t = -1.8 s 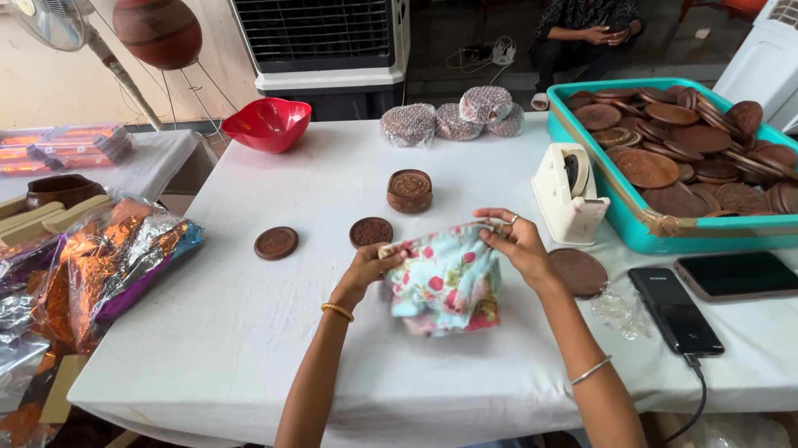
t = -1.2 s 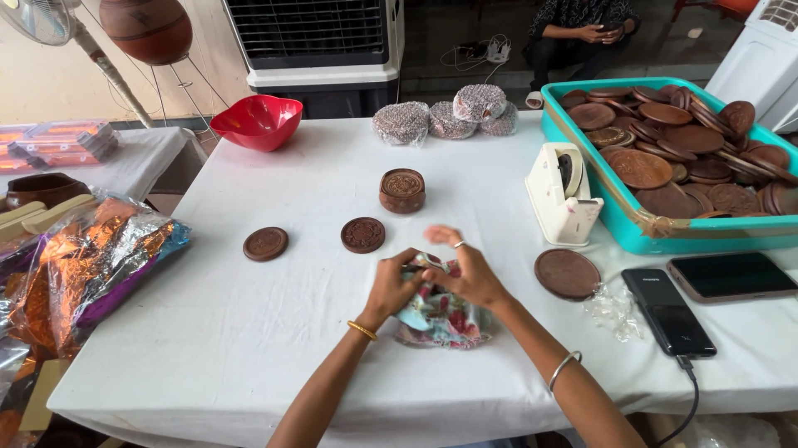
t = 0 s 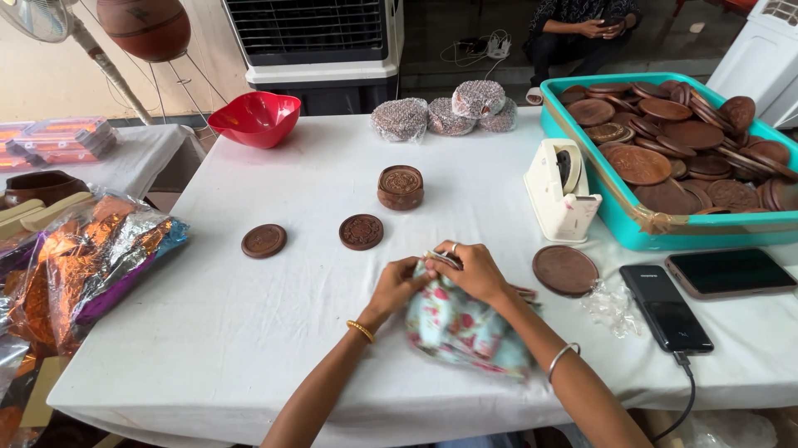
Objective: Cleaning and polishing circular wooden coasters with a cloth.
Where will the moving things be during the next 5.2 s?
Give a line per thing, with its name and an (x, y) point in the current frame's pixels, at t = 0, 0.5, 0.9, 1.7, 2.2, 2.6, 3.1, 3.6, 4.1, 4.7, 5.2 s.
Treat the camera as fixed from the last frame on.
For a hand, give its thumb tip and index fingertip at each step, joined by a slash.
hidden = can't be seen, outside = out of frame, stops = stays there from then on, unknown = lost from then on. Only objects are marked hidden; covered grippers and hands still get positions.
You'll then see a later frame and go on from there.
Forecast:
light blue floral cloth: (461, 324) (415, 276) (416, 278) (424, 283) (432, 270) (450, 288) (437, 279) (446, 278) (421, 261) (450, 228) (455, 217)
dark carved round wooden coaster: (362, 231) (362, 231) (362, 231) (362, 231) (362, 231) (362, 231) (362, 231) (362, 231) (362, 231) (367, 217) (401, 231)
left hand: (436, 278)/(434, 270) (363, 232)/(364, 237) (369, 241)/(371, 252) (394, 255)/(371, 251) (404, 268)/(369, 257) (447, 288)/(436, 258) (502, 348)/(477, 289) (446, 255)/(433, 233) (427, 254)/(430, 250) (382, 239)/(359, 215) (411, 256)/(382, 216)
right hand: (429, 264)/(434, 257) (445, 258)/(448, 253) (445, 245)/(447, 254) (455, 346)/(456, 336) (412, 282)/(421, 274) (461, 233)/(463, 232) (441, 251)/(461, 219) (439, 237)/(453, 218) (411, 263)/(416, 222) (453, 227)/(451, 222) (466, 221)/(457, 195)

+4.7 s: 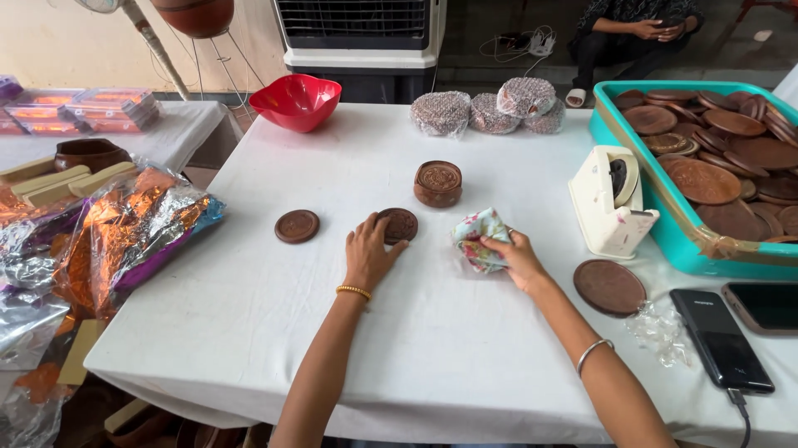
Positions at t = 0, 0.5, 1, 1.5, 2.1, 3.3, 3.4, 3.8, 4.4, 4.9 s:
light blue floral cloth: (480, 239) (487, 230) (471, 230) (441, 226) (444, 226) (468, 237) (460, 235) (466, 238) stops
dark carved round wooden coaster: (397, 225) (430, 244) (453, 250) (438, 250) (440, 252) (446, 244) (442, 256) (450, 237) (447, 243) (452, 238)
left hand: (408, 245)/(386, 218) (437, 266)/(410, 222) (449, 265)/(440, 234) (449, 254)/(444, 244) (449, 255)/(444, 240) (450, 249)/(450, 232) (437, 257)/(449, 232) (445, 244)/(447, 230) (449, 243)/(445, 235) (451, 245)/(451, 232)
right hand: (483, 239)/(482, 233) (498, 235)/(492, 207) (485, 242)/(463, 219) (445, 239)/(420, 227) (449, 247)/(430, 224) (475, 236)/(473, 215) (469, 237)/(452, 226) (463, 238)/(468, 218) (469, 239)/(455, 213) (471, 239)/(461, 216)

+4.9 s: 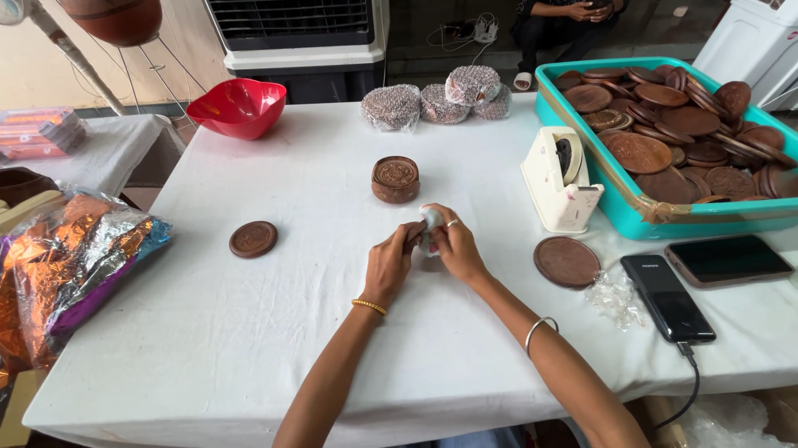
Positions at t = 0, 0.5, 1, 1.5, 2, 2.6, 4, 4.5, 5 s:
dark carved round wooden coaster: (415, 231) (413, 232) (417, 230) (418, 229) (411, 251) (417, 231) (418, 236) (417, 236) (406, 238)
left hand: (416, 239)/(415, 225) (415, 240)/(415, 219) (418, 241)/(418, 224) (419, 238)/(414, 226) (413, 257)/(414, 234) (417, 238)/(417, 220) (423, 239)/(419, 225) (416, 239)/(416, 224) (408, 241)/(412, 221)

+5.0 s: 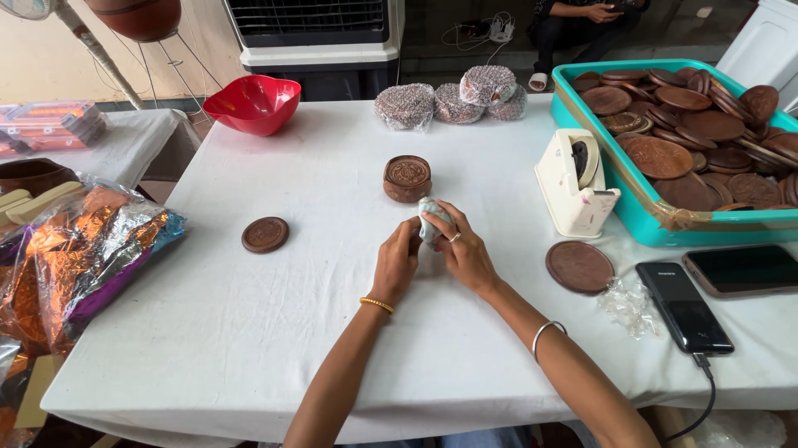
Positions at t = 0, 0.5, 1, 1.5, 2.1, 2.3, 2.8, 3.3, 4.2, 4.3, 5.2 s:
light blue floral cloth: (431, 219) (434, 221) (442, 221) (442, 223) (436, 225) (442, 225) (415, 239) (418, 242) (425, 235) (445, 221) (439, 231)
dark carved round wooden coaster: (415, 236) (419, 240) (431, 230) (431, 232) (422, 243) (430, 234) (410, 242) (416, 226) (424, 240) (431, 241) (424, 239)
left hand: (417, 240)/(421, 220) (423, 240)/(422, 223) (422, 242)/(429, 220) (423, 246)/(433, 219) (425, 248)/(425, 223) (430, 244)/(435, 219) (388, 220)/(414, 222) (382, 220)/(414, 203) (401, 224)/(428, 215) (408, 223)/(433, 213) (401, 222)/(426, 212)
right hand: (441, 236)/(428, 208) (443, 234)/(425, 214) (450, 231)/(443, 207) (449, 233)/(444, 208) (448, 235)/(431, 215) (445, 234)/(437, 215) (437, 244)/(410, 234) (427, 250)/(406, 242) (436, 246)/(425, 241) (453, 230)/(445, 222) (455, 237)/(443, 220)

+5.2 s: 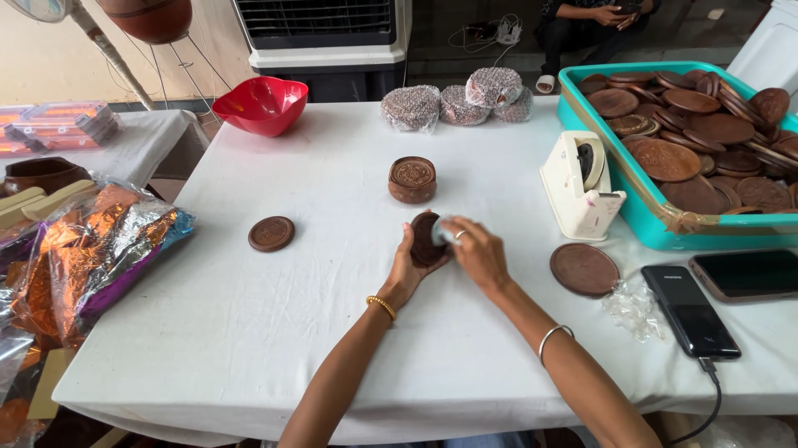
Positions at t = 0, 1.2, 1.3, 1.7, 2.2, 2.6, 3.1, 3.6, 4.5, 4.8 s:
light blue floral cloth: (441, 231) (436, 232) (424, 248) (422, 256) (432, 239) (441, 231) (433, 244) (430, 233) (435, 233) (472, 219)
left hand: (404, 222)/(429, 213) (410, 224)/(434, 221) (405, 225)/(432, 224) (407, 225)/(425, 208) (420, 226)/(438, 211) (410, 220)/(436, 210) (402, 221)/(425, 207) (410, 220)/(434, 212) (435, 242)/(431, 211) (438, 251)/(437, 227)
right hand: (457, 238)/(446, 220) (447, 238)/(443, 226) (438, 249)/(428, 241) (435, 260)/(428, 250) (437, 246)/(436, 238) (449, 237)/(438, 230) (448, 248)/(438, 236) (432, 246)/(425, 240) (445, 237)/(440, 224) (469, 213)/(472, 197)

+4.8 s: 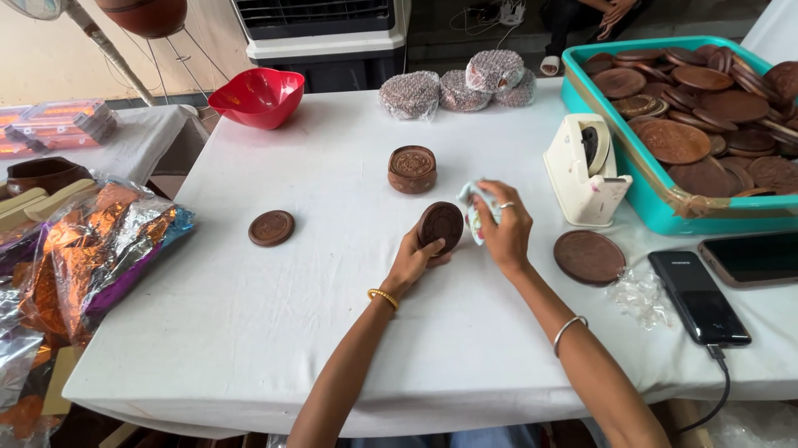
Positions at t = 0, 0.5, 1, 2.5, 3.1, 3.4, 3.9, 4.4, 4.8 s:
light blue floral cloth: (476, 209) (455, 221) (442, 213) (452, 214) (448, 216) (439, 207) (413, 203) (423, 196) (418, 207)
dark carved round wooden coaster: (440, 228) (434, 226) (433, 238) (429, 216) (430, 219) (424, 229) (413, 233) (417, 225) (415, 231)
left hand: (443, 242)/(442, 217) (440, 237)/(439, 216) (431, 248)/(432, 229) (430, 224)/(425, 212) (433, 226)/(428, 214) (429, 229)/(425, 223) (388, 208)/(421, 205) (383, 200)/(420, 192) (392, 205)/(415, 197)
right hand: (472, 203)/(475, 186) (466, 212)/(457, 199) (444, 226)/(428, 207) (452, 214)/(452, 195) (455, 219)/(450, 197) (451, 221)/(438, 204) (413, 232)/(405, 204) (430, 219)/(416, 200) (423, 229)/(418, 214)

